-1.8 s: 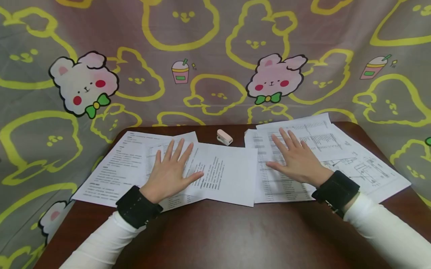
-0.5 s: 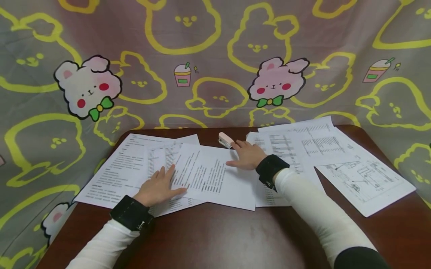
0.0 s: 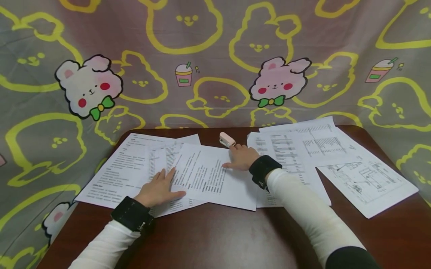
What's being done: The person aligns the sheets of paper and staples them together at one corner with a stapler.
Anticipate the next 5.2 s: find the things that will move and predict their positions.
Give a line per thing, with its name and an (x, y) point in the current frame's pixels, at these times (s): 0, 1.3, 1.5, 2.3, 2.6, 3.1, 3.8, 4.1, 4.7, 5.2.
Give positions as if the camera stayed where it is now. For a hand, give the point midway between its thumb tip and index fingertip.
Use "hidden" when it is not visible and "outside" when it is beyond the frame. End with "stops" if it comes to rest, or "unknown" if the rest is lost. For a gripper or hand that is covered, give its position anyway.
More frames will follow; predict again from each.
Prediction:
white sheet with printed text: (219, 176) (218, 182) (218, 179) (235, 164) (242, 166) (246, 174) (253, 184) (253, 188) stops
right hand: (217, 155) (221, 154) (226, 154) (254, 155) (260, 159) (261, 172) (268, 187) (269, 190) (271, 192) (271, 193)

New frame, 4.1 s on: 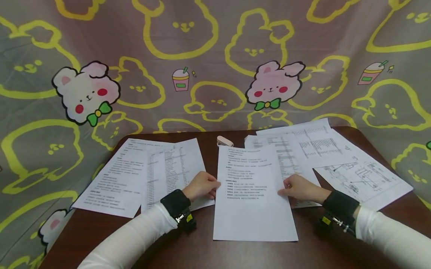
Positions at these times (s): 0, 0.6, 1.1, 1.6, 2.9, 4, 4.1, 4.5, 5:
left hand: (211, 184) (210, 186) (209, 187) (208, 187) (188, 186) (138, 173) (138, 173) (138, 172) (137, 169)
right hand: (267, 192) (269, 194) (269, 195) (270, 195) (254, 181) (213, 163) (209, 164) (197, 167) (190, 168)

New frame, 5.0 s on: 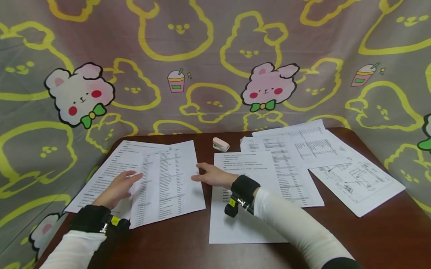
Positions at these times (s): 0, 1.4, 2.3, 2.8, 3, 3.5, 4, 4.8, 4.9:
white sheet with printed table: (168, 181) (167, 180) (172, 182) (176, 180) (177, 178) (183, 175) (189, 174) (210, 172) (212, 172)
left hand: (132, 171) (134, 176) (137, 181) (141, 182) (142, 182) (146, 181) (153, 180) (174, 178) (176, 177)
right hand: (186, 169) (188, 165) (189, 171) (194, 169) (196, 169) (200, 166) (207, 165) (228, 166) (229, 165)

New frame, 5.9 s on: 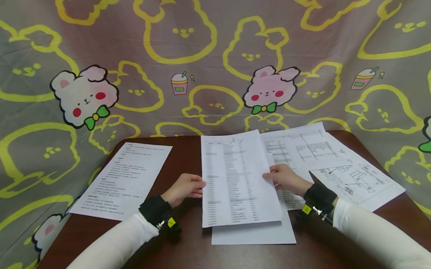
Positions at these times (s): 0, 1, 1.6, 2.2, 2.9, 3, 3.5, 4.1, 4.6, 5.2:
white sheet with printed table: (238, 179) (249, 193) stops
left hand: (197, 180) (210, 193) (210, 196) (209, 198) (207, 199) (207, 199) (205, 199) (197, 187) (169, 173) (139, 169)
right hand: (251, 174) (263, 191) (267, 195) (267, 195) (267, 196) (267, 196) (266, 194) (250, 179) (231, 171) (210, 170)

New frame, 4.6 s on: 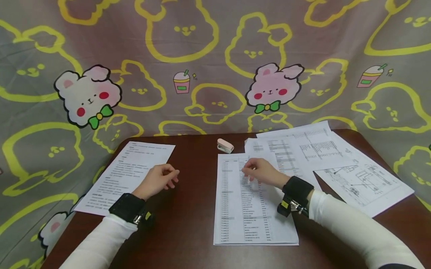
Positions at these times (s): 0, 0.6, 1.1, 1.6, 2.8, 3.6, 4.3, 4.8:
white sheet with printed text: (127, 178) (127, 178) (127, 178) (127, 178) (128, 178) (128, 178) (129, 177) (135, 180)
left hand: (171, 173) (142, 168) (121, 171) (116, 174) (108, 176) (104, 177) (103, 176) (109, 178)
right hand: (233, 170) (212, 169) (198, 171) (190, 169) (184, 166) (181, 165) (180, 165) (174, 163)

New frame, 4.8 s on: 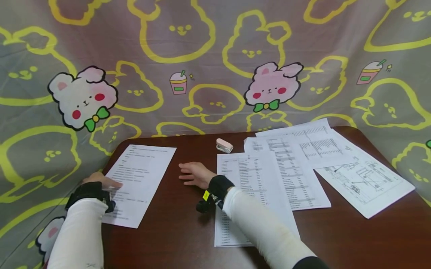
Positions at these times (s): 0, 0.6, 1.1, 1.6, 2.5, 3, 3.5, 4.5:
white sheet with printed text: (133, 183) (134, 183) (136, 184) (138, 183) (141, 180) (150, 179) (154, 170) (181, 158)
right hand: (173, 164) (170, 164) (168, 166) (168, 166) (163, 169) (165, 172) (172, 165) (203, 150)

